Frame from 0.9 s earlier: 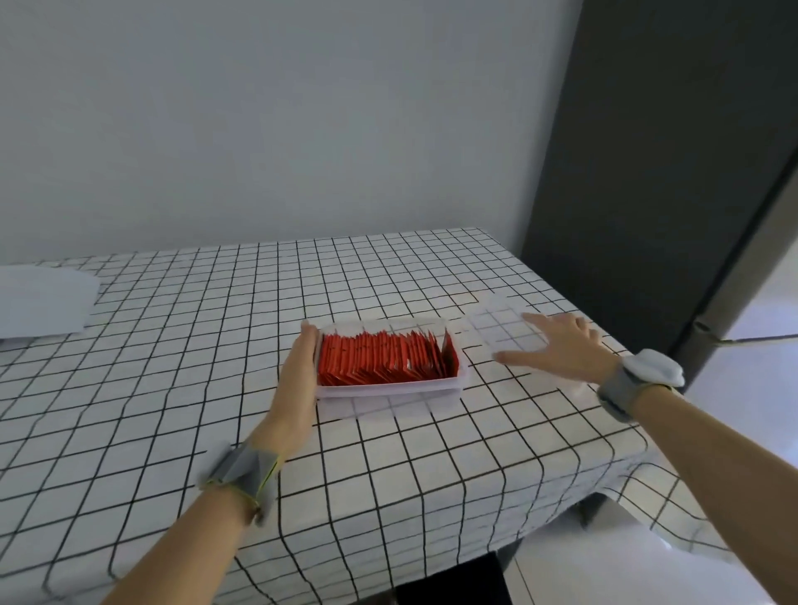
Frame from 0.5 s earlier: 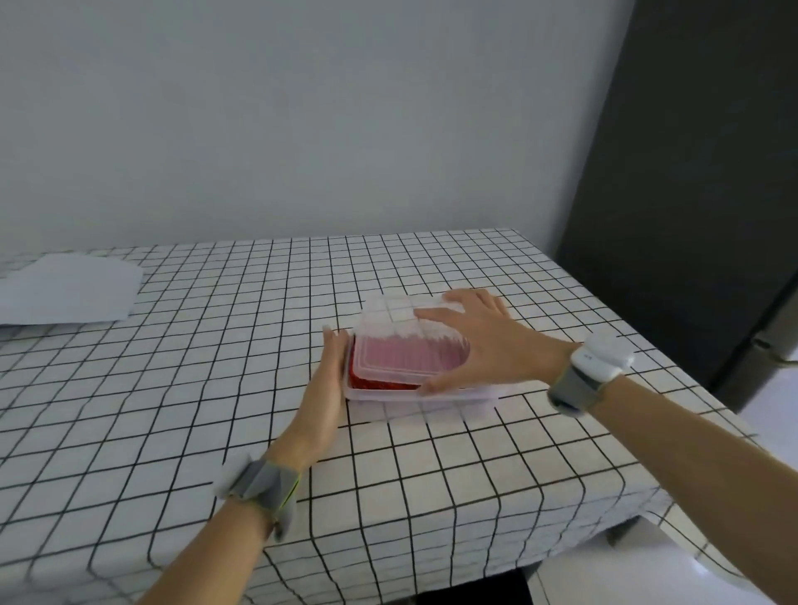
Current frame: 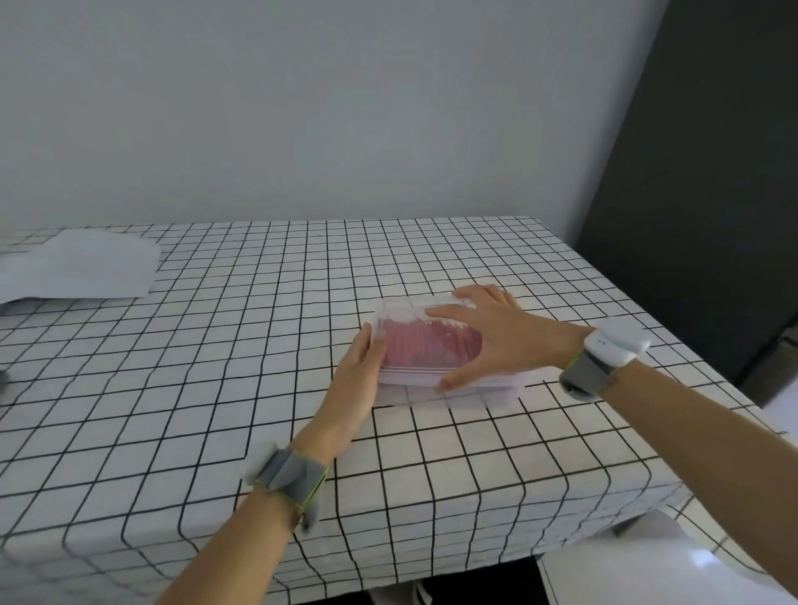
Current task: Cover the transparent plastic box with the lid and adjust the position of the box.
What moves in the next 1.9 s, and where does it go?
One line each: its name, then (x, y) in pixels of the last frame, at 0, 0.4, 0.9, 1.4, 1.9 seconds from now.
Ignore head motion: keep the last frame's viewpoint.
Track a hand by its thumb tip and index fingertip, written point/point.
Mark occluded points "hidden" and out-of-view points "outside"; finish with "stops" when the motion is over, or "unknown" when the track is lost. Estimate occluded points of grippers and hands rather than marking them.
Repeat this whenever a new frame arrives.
left hand: (382, 329)/(377, 315) (387, 337)/(396, 329) (395, 347)/(385, 325) (381, 289)/(379, 316) (385, 296)/(396, 324)
right hand: (440, 387)/(427, 308) (531, 329)/(542, 372) (519, 350)/(528, 390) (502, 291)/(506, 336) (503, 296)/(492, 334)

